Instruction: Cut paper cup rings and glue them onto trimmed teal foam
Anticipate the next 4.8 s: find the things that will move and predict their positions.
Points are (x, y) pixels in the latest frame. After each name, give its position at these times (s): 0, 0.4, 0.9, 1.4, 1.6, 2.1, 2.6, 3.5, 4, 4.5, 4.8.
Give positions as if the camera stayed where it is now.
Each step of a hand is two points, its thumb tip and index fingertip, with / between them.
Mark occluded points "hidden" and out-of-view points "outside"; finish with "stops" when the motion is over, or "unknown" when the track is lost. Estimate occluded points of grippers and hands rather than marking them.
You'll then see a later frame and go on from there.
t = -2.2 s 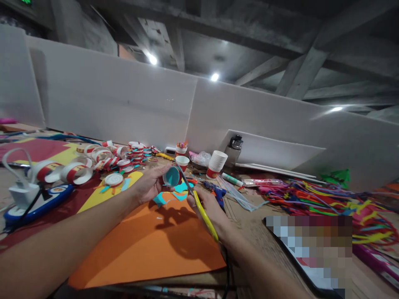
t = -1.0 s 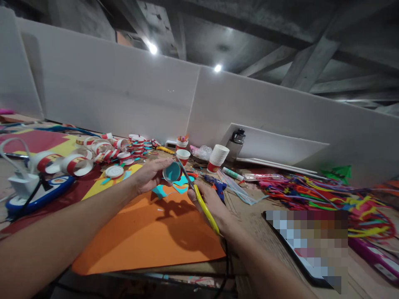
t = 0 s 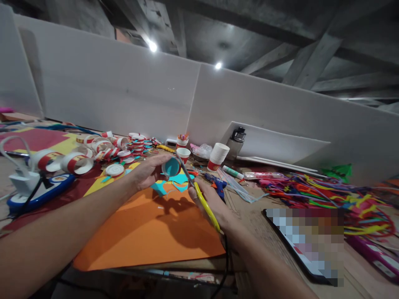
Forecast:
yellow-handled scissors: (196, 188) (196, 188) (196, 187) (196, 187) (197, 185) (201, 182) (203, 182) (206, 182) (203, 183) (198, 181) (194, 187)
paper cup ring with teal foam: (171, 168) (170, 168) (170, 167) (171, 163) (171, 161) (173, 167) (183, 184) (193, 179) (184, 179) (172, 171) (170, 167)
left hand: (171, 157)/(176, 159) (172, 157)/(175, 160) (172, 157)/(175, 160) (168, 153)/(174, 155) (170, 152)/(174, 155) (173, 157)/(177, 162) (185, 174)/(188, 180) (189, 180)/(190, 178) (185, 175)/(188, 173) (175, 158)/(176, 164) (170, 154)/(172, 157)
right hand: (187, 189)/(193, 195) (187, 188)/(194, 196) (186, 190)/(194, 196) (187, 187)/(194, 196) (188, 184)/(194, 194) (190, 184)/(192, 185) (189, 189)/(194, 176) (193, 184)/(195, 180) (189, 184)/(192, 181) (185, 185)/(189, 175) (184, 190)/(185, 188)

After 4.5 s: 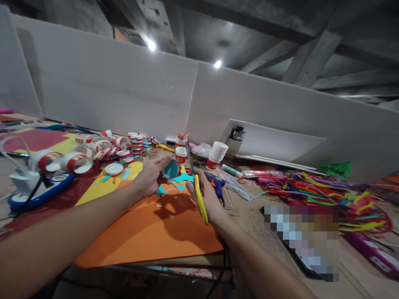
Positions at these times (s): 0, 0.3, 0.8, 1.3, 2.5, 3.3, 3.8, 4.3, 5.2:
left hand: (173, 156)/(174, 163) (168, 153)/(170, 156) (169, 154)/(174, 158) stops
right hand: (184, 183)/(187, 173) (182, 188)/(183, 186) (183, 187)/(187, 190) (182, 187)/(187, 191) (182, 188)/(188, 192) (184, 186)/(188, 191) (184, 186)/(189, 191) (182, 188)/(188, 192) (183, 189)/(190, 194)

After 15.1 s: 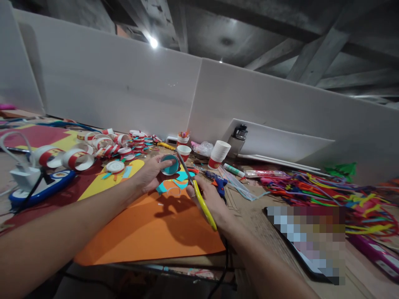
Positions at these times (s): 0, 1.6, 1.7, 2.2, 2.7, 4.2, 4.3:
paper cup ring with teal foam: (170, 165) (174, 168) (171, 166) (175, 169) (175, 171) (170, 166) (171, 166)
left hand: (176, 161)/(175, 158) (178, 163)/(177, 161) (177, 165)/(176, 160) (178, 172)/(181, 166) (179, 174)/(181, 171) (176, 163)/(176, 161) (176, 163)/(176, 160)
right hand: (185, 187)/(189, 191) (184, 184)/(187, 180) (183, 186)/(187, 180) (188, 184)/(191, 177) unknown

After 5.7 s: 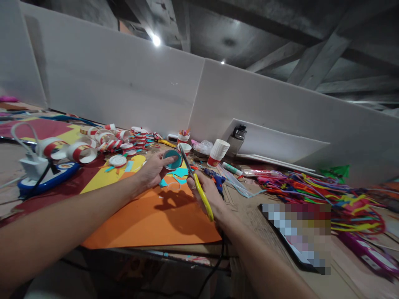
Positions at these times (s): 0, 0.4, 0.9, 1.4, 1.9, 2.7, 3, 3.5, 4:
right hand: (185, 181)/(193, 187) (185, 182)/(190, 186) (184, 182)/(192, 187) (186, 181)/(192, 184) (188, 179)/(191, 181) (184, 182)/(190, 185) (184, 182)/(190, 186) (184, 182)/(191, 187) (184, 178)/(190, 170)

